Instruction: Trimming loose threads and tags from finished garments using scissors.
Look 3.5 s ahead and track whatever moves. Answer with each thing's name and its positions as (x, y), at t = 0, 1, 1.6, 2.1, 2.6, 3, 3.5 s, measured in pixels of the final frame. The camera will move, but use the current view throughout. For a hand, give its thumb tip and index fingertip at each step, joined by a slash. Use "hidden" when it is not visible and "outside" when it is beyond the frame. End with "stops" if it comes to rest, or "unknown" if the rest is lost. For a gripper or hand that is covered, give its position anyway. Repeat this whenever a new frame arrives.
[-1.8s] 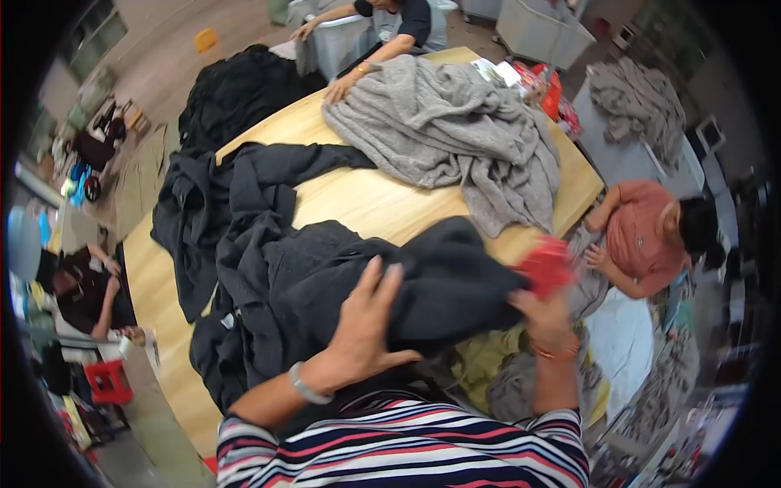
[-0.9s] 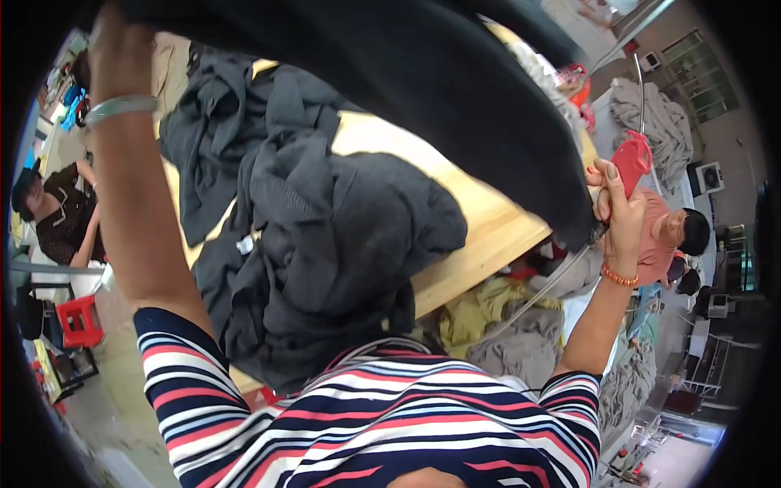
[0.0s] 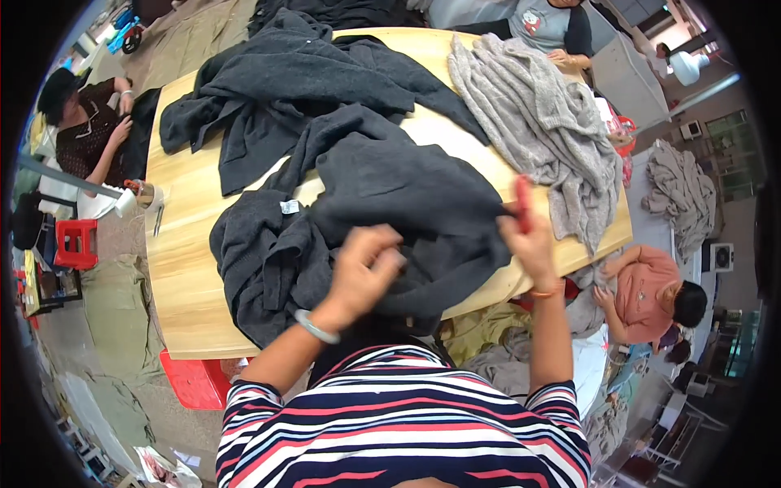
red-handled trimming tool: (522, 201) (511, 308) (480, 230) (498, 306) (539, 268) (539, 268) (522, 247)
dark gray cardigan: (409, 220) (441, 206) (439, 201) (446, 211) (421, 230) (437, 207) (268, 183)
left hand: (399, 259)/(395, 236) (462, 271)/(477, 230) (452, 260)/(461, 234) (431, 241)/(447, 227) (410, 201)/(375, 152) (431, 118)/(428, 118) (168, 27)/(170, 31)
right hand: (501, 218)/(504, 208) (522, 326)/(523, 310) (493, 257)/(505, 254) (509, 333)/(520, 326) (522, 284)/(523, 294) (523, 278)/(521, 291) (506, 261)/(503, 270)

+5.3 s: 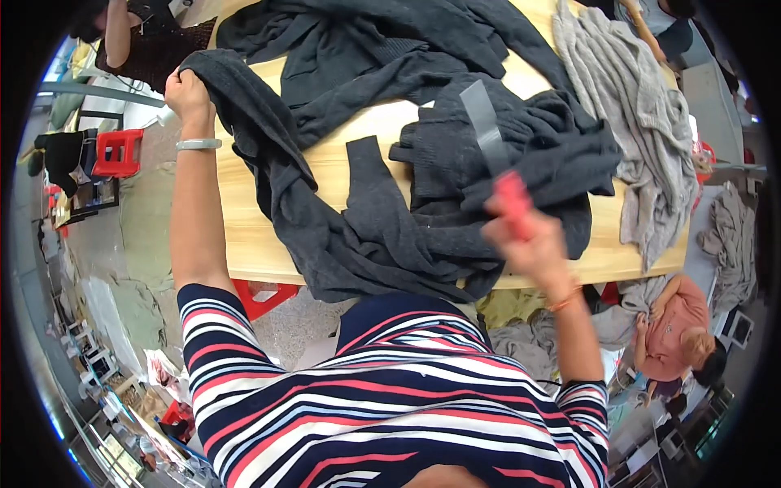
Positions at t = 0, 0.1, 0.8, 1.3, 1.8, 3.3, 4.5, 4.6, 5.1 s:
red-handled trimming tool: (508, 193) (416, 232) (370, 91) (435, 283) (618, 172) (464, 312) (477, 276) (490, 265) (486, 260)
dark gray cardigan: (299, 195) (295, 184) (294, 123) (322, 205) (444, 192) (420, 198) (421, 161) (413, 147) (372, 110)
left hand: (186, 66)/(192, 60) (191, 41)/(196, 42) outside (319, 264)/(310, 258) (279, 134)/(294, 104) (404, 288)/(399, 256) (376, 232)/(376, 222) (350, 179)/(345, 170) (291, 84)/(286, 75)
right hand: (517, 214)/(521, 196) (418, 272)/(437, 247) (367, 132)/(372, 129) (430, 301)/(441, 287) (577, 191)/(581, 178) (489, 327)/(493, 319) (494, 299)/(491, 284) (501, 284)/(499, 267) (491, 276)/(491, 261)

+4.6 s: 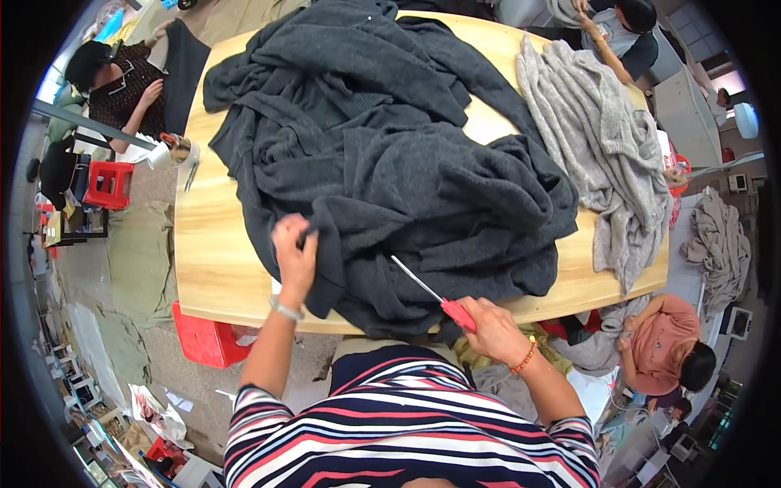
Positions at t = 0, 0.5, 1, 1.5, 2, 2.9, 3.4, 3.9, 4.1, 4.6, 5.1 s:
red-handled trimming tool: (450, 309) (447, 304) (474, 278) (536, 279) (523, 251) (500, 233) (566, 145) (547, 125) (544, 53) (523, 119) (485, 267)
dark gray cardigan: (360, 207) (328, 173) (335, 80) (329, 69) stops
dark gray cardigan: (506, 207) (506, 207) (506, 207) (456, 230) (413, 245) (424, 211) (428, 202) (447, 187) (455, 157) (421, 159) (412, 166)
left hand: (314, 235)/(310, 227) (259, 143)/(255, 135) (235, 76)/(221, 65) (388, 316)/(409, 292) (293, 201)/(286, 181) (406, 271)/(392, 230) (349, 144)/(358, 121) (441, 289)/(457, 263) (459, 253)/(459, 217) (463, 228)/(458, 181) (423, 166)/(432, 168)
right hand: (463, 326)/(459, 310) (454, 319)/(453, 304) (473, 293)/(473, 274) (529, 293)/(534, 273) (520, 268)/(525, 243) (486, 261)/(509, 220) (555, 181)/(560, 147) (548, 151)/(553, 141) (542, 64)/(543, 59) (515, 142)/(526, 132) (493, 292)/(502, 281)

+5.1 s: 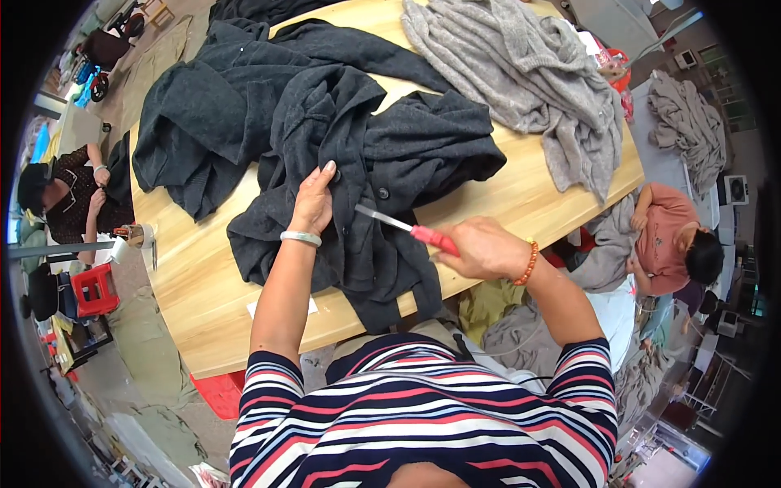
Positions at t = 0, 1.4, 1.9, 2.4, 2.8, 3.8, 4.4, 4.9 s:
red-handled trimming tool: (422, 234) (399, 312) (421, 270) (454, 243) (459, 246) (477, 266) (428, 273) (451, 290)
dark gray cardigan: (330, 165) (321, 187) (328, 163) (231, 119) (208, 142) stops
dark gray cardigan: (427, 146) (427, 146) (427, 146) (427, 146) (427, 146) (425, 157) (410, 152) (398, 206)
left hand: (333, 162)/(344, 160) (298, 245)/(315, 231) (341, 232)/(291, 201) (95, 102)/(97, 103) (309, 155)/(302, 142) (391, 166)/(399, 155) (358, 162)/(359, 156) (301, 241)/(309, 230)
right hand: (440, 256)/(447, 241) (418, 321)/(424, 307) (432, 290)/(427, 271) (454, 262)/(452, 240) (459, 265)/(460, 244) (478, 295)/(481, 278) (444, 290)/(445, 277) (458, 297)/(450, 284)

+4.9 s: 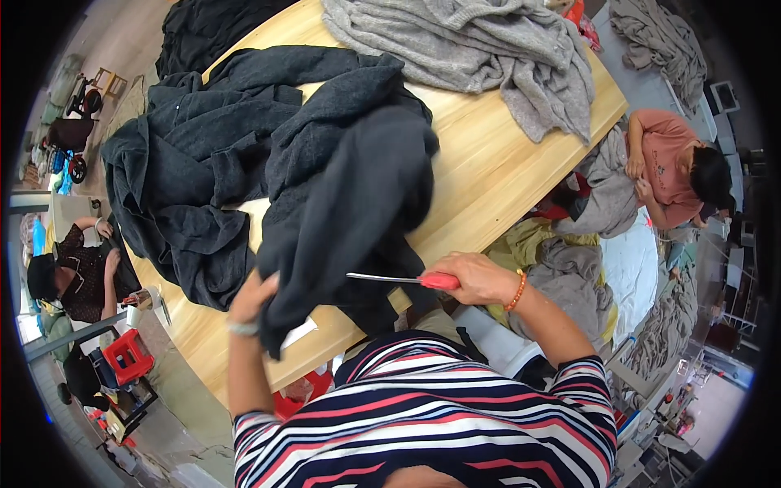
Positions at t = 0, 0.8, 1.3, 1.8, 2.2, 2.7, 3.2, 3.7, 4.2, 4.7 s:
red-handled trimming tool: (430, 281) (454, 241) (442, 221) (484, 174) (445, 214) (520, 103) outside (376, 284) (428, 214) (485, 191)
dark gray cardigan: (348, 213) (290, 267) (183, 213) (174, 206) stops
dark gray cardigan: (336, 104) (336, 104) (336, 104) (364, 198) (374, 235) (379, 160) (315, 153) (356, 168) (357, 191) (381, 147)
left hand: (272, 271)/(281, 257) (222, 269)/(227, 250) (178, 166)/(160, 143) (385, 276)/(395, 244) (337, 253)/(335, 209) (272, 272)/(255, 263) (149, 176)/(161, 151) (331, 248)/(325, 247) (264, 197)/(272, 181) (377, 209)/(361, 193)
right hand: (438, 286)/(427, 274) (453, 252)/(453, 239) (439, 231)/(452, 233) (466, 189)/(470, 191) (440, 233)/(449, 211) (483, 121)/(483, 95) (365, 18)/outside (381, 308)/(387, 255) (425, 245)/(410, 226) (470, 206)/(482, 193)

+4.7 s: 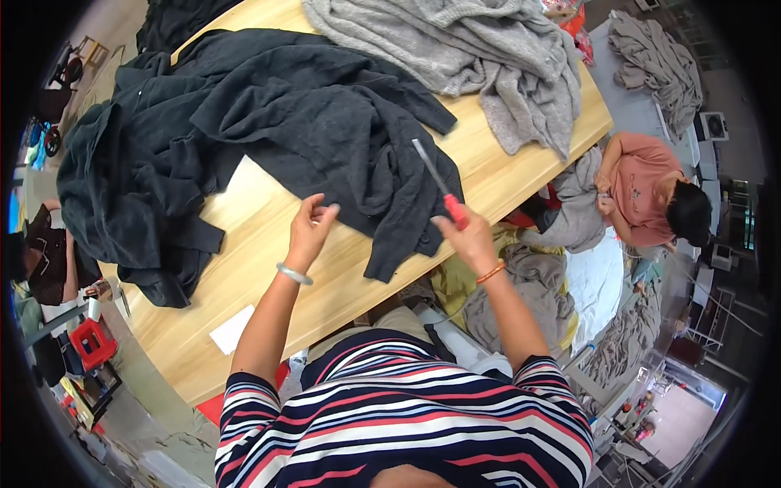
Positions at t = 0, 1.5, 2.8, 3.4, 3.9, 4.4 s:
red-handled trimming tool: (451, 205) (478, 186) (420, 228) (431, 282) (441, 233) (467, 196)
dark gray cardigan: (348, 146) (385, 141) (351, 146) (346, 149) (338, 131) (305, 138)
left hand: (337, 213)/(323, 193) (361, 153)/(351, 159) (379, 215)/(367, 187) (357, 218)/(357, 196) (335, 153)/(276, 163) (277, 128)/(267, 118)
right hand: (435, 220)/(448, 205) (471, 206)/(477, 183) (436, 244)/(442, 238) (450, 294)/(455, 286) (445, 246)/(443, 234) (459, 213)/(456, 208)

